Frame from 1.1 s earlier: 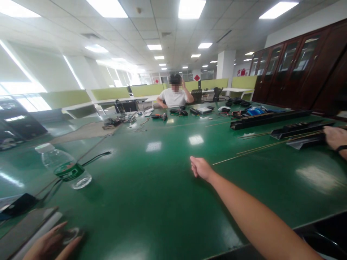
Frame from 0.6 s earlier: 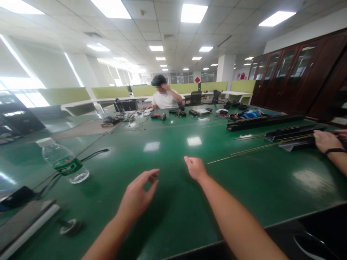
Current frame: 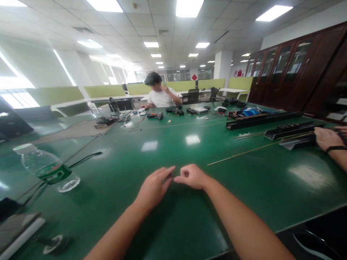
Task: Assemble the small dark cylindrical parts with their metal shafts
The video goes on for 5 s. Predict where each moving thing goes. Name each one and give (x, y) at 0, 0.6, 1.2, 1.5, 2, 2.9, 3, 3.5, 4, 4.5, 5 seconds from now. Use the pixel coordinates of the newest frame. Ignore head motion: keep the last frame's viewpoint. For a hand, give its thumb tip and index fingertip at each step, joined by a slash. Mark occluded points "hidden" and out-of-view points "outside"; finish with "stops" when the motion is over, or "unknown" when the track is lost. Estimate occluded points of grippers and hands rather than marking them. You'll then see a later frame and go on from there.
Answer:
dark cylindrical part with metal shaft: (54, 245) (54, 245) (54, 245) hidden hidden (167, 178) stops
right hand: (175, 180)/(184, 182) (175, 179)/(185, 180) (176, 180)/(185, 181) (176, 180)/(184, 181) (175, 181)/(184, 181) (178, 181)/(175, 172) (178, 182)/(175, 173) (174, 181)/(174, 178) stops

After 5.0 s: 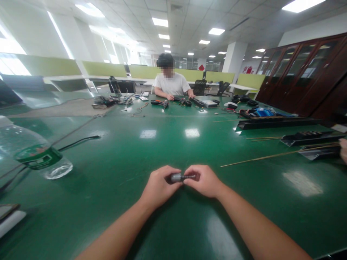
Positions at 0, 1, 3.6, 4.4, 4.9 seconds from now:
dark cylindrical part with metal shaft: (176, 178) (175, 176) (39, 249) stops
right hand: (186, 181)/(184, 179) (186, 180)/(186, 177) (191, 165)/(192, 169) (187, 177)/(186, 175) (187, 178)/(187, 176)

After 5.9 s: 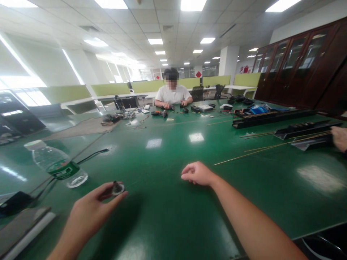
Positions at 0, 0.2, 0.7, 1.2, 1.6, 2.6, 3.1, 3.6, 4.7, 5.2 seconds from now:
dark cylindrical part with metal shaft: (118, 189) (158, 173) (168, 175) (169, 177) (169, 178) (170, 178) (169, 178) (168, 177) (151, 168) (124, 190)
left hand: (126, 192)/(120, 187) (164, 177)/(164, 172) (173, 180)/(174, 172) (175, 181)/(175, 175) (176, 182)/(175, 176) (176, 181)/(175, 177) (175, 181)/(175, 177) (175, 180)/(174, 175) (157, 170)/(156, 167) unknown
right hand: (181, 178)/(182, 177) (182, 178)/(182, 175) (184, 181)/(179, 171) (181, 183)/(177, 175) (181, 182)/(178, 176) (181, 181)/(179, 180) (181, 181)/(179, 180) (181, 179)/(180, 178) (190, 160)/(190, 164) (190, 160)/(190, 164)

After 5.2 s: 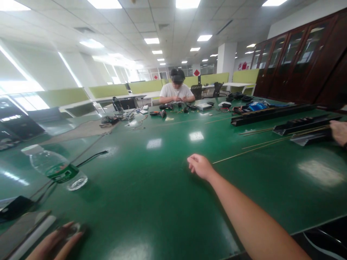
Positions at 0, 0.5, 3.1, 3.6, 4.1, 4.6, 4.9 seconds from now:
dark cylindrical part with metal shaft: (123, 191) (72, 234) (106, 201) (170, 173) stops
right hand: (189, 159)/(189, 163) (182, 175)/(182, 175) (186, 163)/(185, 166) (187, 171)/(183, 164) (184, 178)/(179, 170) (181, 177)/(178, 175) (180, 178)/(179, 176)

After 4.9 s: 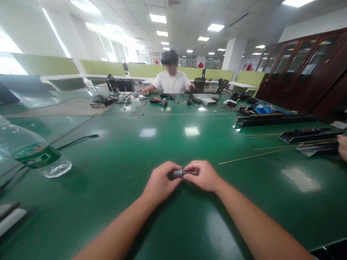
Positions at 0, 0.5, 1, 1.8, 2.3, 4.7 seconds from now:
dark cylindrical part with metal shaft: (177, 174) (177, 174) (176, 173) (174, 171) (173, 170) (54, 237)
left hand: (181, 177)/(181, 172) (180, 176)/(180, 172) (179, 176)/(180, 171) (177, 174)/(177, 169) (176, 174)/(176, 168) (201, 192)/(205, 182)
right hand: (185, 177)/(183, 174) (186, 176)/(184, 174) (186, 177)/(184, 173) (187, 174)/(186, 171) (188, 172)/(187, 169) (198, 188)/(195, 184)

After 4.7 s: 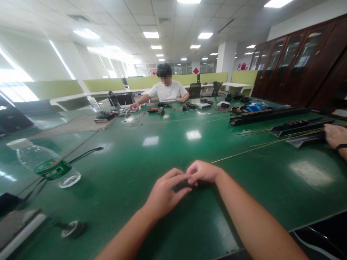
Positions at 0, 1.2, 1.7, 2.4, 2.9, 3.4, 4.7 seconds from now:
dark cylindrical part with metal shaft: (71, 229) (71, 229) (114, 196) (148, 170) (171, 174) stops
right hand: (188, 185)/(187, 183) (185, 165)/(184, 164) (185, 166)/(184, 165) (186, 168)/(183, 162) (182, 177)/(179, 168) (177, 175)/(176, 175) (179, 176)/(178, 174)

